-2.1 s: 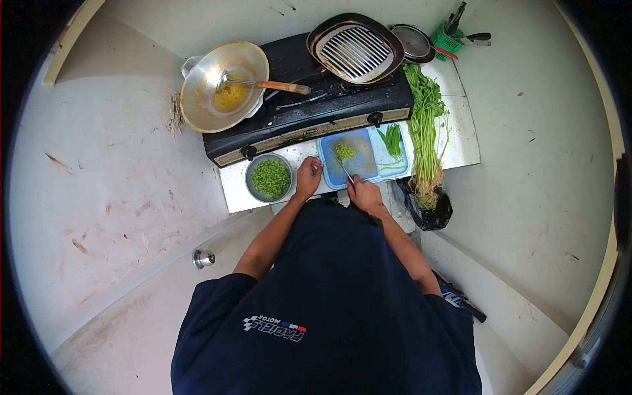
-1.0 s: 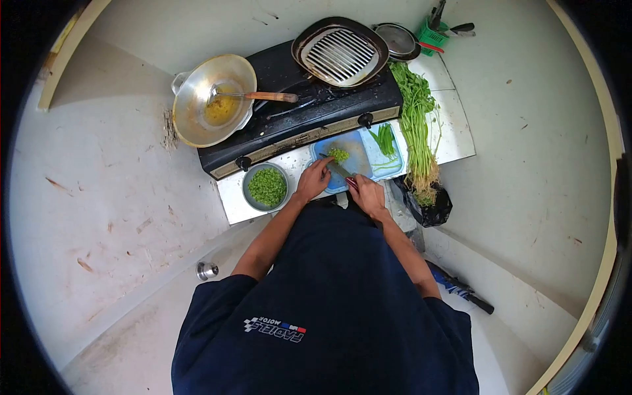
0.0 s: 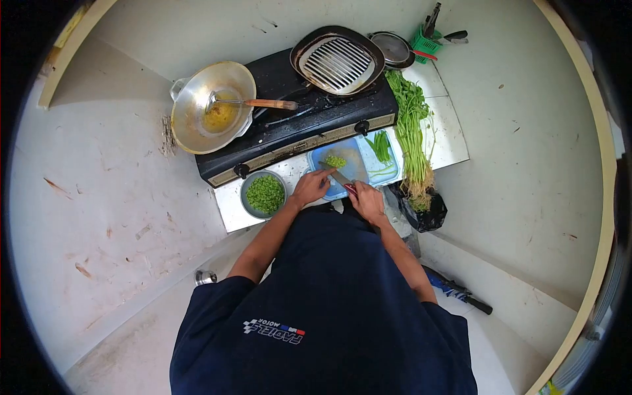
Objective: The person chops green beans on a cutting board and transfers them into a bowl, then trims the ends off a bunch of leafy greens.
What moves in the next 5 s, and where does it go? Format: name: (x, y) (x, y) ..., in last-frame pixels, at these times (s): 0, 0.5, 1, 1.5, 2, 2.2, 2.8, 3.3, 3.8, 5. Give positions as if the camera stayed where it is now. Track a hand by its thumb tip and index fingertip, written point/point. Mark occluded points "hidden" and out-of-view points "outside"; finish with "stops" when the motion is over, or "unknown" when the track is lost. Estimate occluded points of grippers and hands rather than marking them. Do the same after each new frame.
red-handled kitchen knife: (342, 180) (341, 179) (352, 180) (393, 185) (418, 200) (423, 200) (425, 196) (395, 186) (349, 186) (351, 184)
few thin green stalks: (380, 171) (380, 171) (380, 171) (380, 171) (380, 171) (384, 173) (385, 177) (356, 174) (313, 189) (329, 179)
left hand: (328, 182)/(336, 168) (323, 178)/(331, 165) (318, 174)/(321, 161) (368, 177)/(369, 170) (379, 180)/(383, 172) (379, 179)/(382, 173) (384, 179)/(382, 178) (354, 182)/(353, 177) (312, 197)/(312, 192) (327, 183)/(323, 176)
right hand: (352, 194)/(356, 188) (352, 193)/(356, 187) (363, 196)/(369, 190) (396, 201)/(402, 202) (419, 208)/(423, 208) (424, 208)/(428, 209) (426, 204)/(430, 203) (401, 196)/(406, 192) (362, 191)/(364, 185) (360, 192)/(365, 190)

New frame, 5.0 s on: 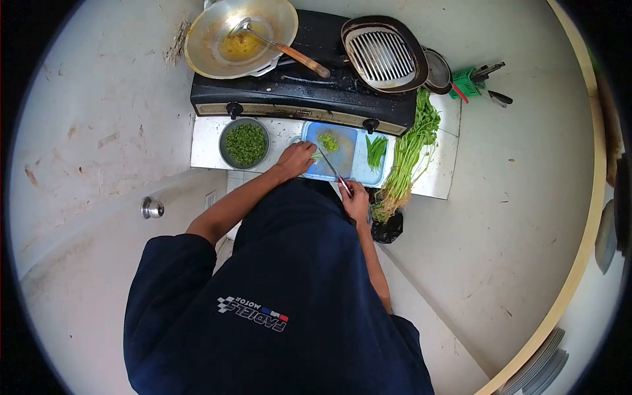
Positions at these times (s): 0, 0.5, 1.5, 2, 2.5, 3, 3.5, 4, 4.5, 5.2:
red-handled kitchen knife: (335, 172) (336, 169) (328, 167) stops
right hand: (340, 184)/(346, 184) (342, 182)/(346, 182) (334, 183)/(340, 183) (328, 175)/(336, 176) stops

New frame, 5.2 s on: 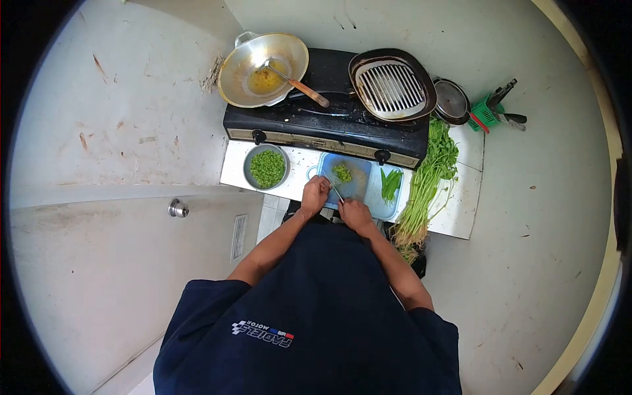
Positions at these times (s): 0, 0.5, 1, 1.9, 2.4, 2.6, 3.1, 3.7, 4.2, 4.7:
right hand: (339, 204)/(347, 208) (338, 204)/(347, 202) (343, 204)/(349, 201) (339, 206)/(344, 202) (341, 209)/(347, 204) (337, 208)/(343, 203) (340, 199)/(347, 197) (337, 198)/(343, 196) (339, 202)/(345, 199) (336, 206)/(343, 204)

